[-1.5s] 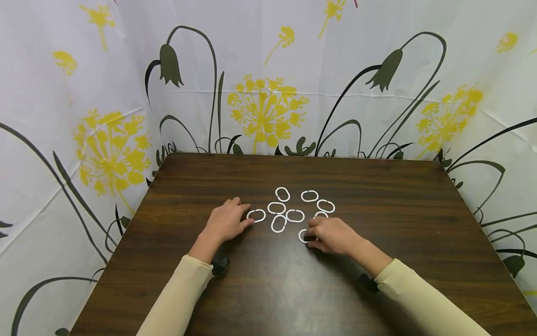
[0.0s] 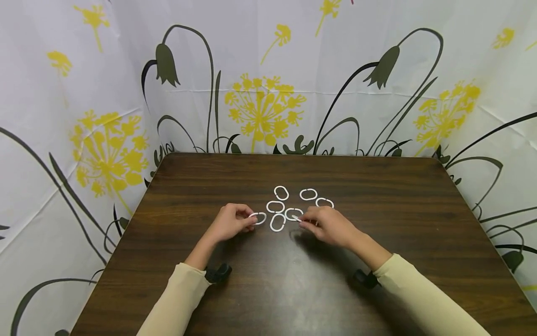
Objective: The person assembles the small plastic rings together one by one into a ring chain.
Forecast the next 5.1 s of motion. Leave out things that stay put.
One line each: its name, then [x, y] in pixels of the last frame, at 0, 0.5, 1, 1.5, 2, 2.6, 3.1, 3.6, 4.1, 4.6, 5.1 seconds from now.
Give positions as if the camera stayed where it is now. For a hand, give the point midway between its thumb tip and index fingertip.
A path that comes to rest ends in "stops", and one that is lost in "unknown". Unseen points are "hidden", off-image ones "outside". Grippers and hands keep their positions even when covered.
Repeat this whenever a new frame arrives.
white plastic ring: [257, 218] [269, 216] [273, 214] [272, 213] [268, 210] [268, 211] [267, 211] [267, 211] [269, 211] stops
white plastic ring: [298, 218] [284, 209] [278, 211] [279, 215] [268, 219] [269, 219] [271, 219] [269, 219] [271, 218] stops
white plastic ring: [294, 214] [294, 214] [294, 214] [294, 214] [294, 214] [294, 214] [296, 220] [297, 210] [288, 199] [277, 206] [277, 207]
left hand: [247, 219] [256, 216] [257, 216] [257, 212] [253, 207] [254, 208] [254, 207] [253, 208] [255, 208] stops
right hand: [289, 223] [276, 206] [270, 207] [272, 210] [280, 213] [288, 220] [287, 225] [288, 213] [280, 197] [269, 203] [269, 204]

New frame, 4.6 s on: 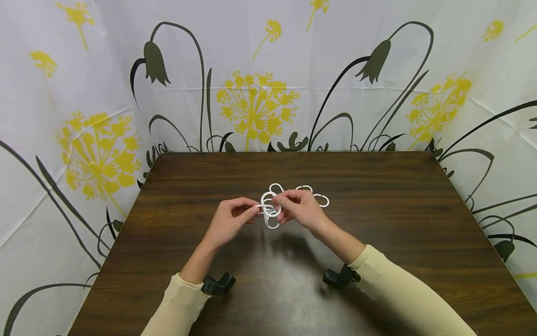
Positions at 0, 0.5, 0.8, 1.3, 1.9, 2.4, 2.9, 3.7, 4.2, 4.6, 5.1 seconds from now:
white plastic ring: [265, 210] [267, 209] [266, 208] [264, 209] [264, 211] [261, 211] [257, 211] stops
white plastic ring: [266, 218] [269, 219] [269, 219] [266, 218] [260, 220] [258, 216] [257, 217] [258, 223] stops
white plastic ring: [271, 204] [272, 205] [272, 206] [273, 196] [266, 199] [263, 199] [262, 201] [260, 202] [260, 202] [260, 202] [264, 204]
white plastic ring: [273, 220] [273, 220] [273, 220] [273, 220] [273, 220] [273, 220] [273, 220] [285, 230] [284, 216] [281, 196] [271, 197]
right hand: [263, 201] [264, 202] [265, 202] [265, 197] [260, 201] [263, 210] [264, 233] [275, 235] [273, 218] [272, 199] [264, 191]

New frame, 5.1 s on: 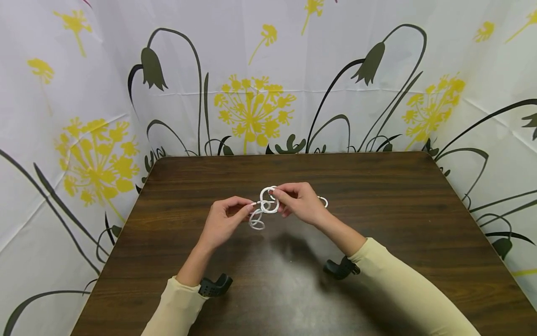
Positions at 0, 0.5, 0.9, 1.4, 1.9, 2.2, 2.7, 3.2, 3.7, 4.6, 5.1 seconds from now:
white plastic ring: [255, 216] [255, 217] [255, 217] [252, 219] [266, 218] [254, 222] [260, 221] [259, 221] stops
white plastic ring: [263, 206] [263, 208] [261, 208] [259, 207] [261, 211] [257, 212] stops
white plastic ring: [269, 200] [265, 204] [265, 205] [268, 197] [260, 198] stops
white plastic ring: [270, 207] [270, 207] [270, 207] [270, 207] [270, 207] [270, 207] [270, 207] [278, 213] [282, 221] [277, 196] [267, 183]
right hand: [262, 193] [256, 198] [257, 199] [261, 193] [257, 197] [255, 198] [265, 210] [269, 212] [271, 215] [268, 193] [260, 179]

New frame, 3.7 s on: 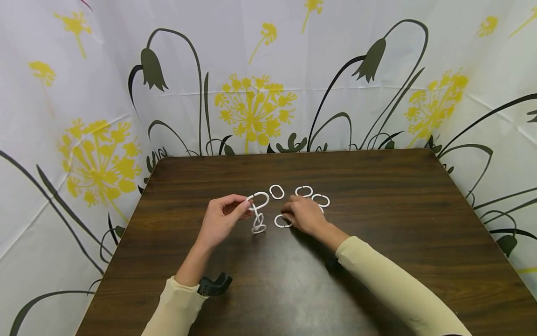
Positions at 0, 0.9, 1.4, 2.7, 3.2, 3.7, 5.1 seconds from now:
white plastic ring: [284, 220] [278, 196] [268, 183] [260, 181] [255, 188] [256, 191] [256, 195]
white plastic ring: [277, 191] [277, 191] [277, 191] [277, 191] [277, 191] [277, 191] [289, 199]
left hand: [241, 203] [241, 202] [242, 202] [239, 198] [237, 191] [236, 193] [238, 197]
right hand: [273, 214] [270, 193] [261, 179] [256, 184] [252, 192] [269, 206] [278, 199]

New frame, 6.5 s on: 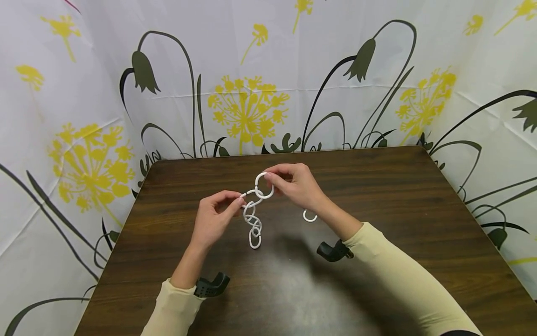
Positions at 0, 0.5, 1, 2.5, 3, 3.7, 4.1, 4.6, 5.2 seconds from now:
white plastic ring: [249, 211] [250, 213] [250, 214] [254, 215] [257, 217] stops
white plastic ring: [264, 186] [257, 192] [259, 198] [253, 192] [254, 194] stops
white plastic ring: [310, 214] [310, 214] [310, 214] [310, 214] [310, 214] [316, 217] [314, 210] [295, 183] [265, 181]
right hand: [255, 176] [245, 183] [246, 189] [257, 190] [306, 209] [308, 211] [303, 202] [284, 183] [258, 177]

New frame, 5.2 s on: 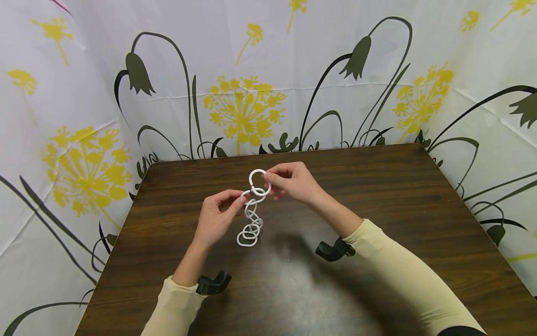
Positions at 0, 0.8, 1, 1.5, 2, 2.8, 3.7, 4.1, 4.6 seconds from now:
white plastic ring: [260, 182] [259, 191] [261, 187] [260, 177] [253, 183] [251, 188] stops
white plastic ring: [313, 199] [313, 199] [313, 199] [313, 199] [313, 199] [313, 199] [305, 198] [296, 189] [279, 177]
right hand: [254, 178] [254, 187] [255, 183] [254, 176] [249, 184] [297, 195] [295, 202] [283, 190] [272, 173]

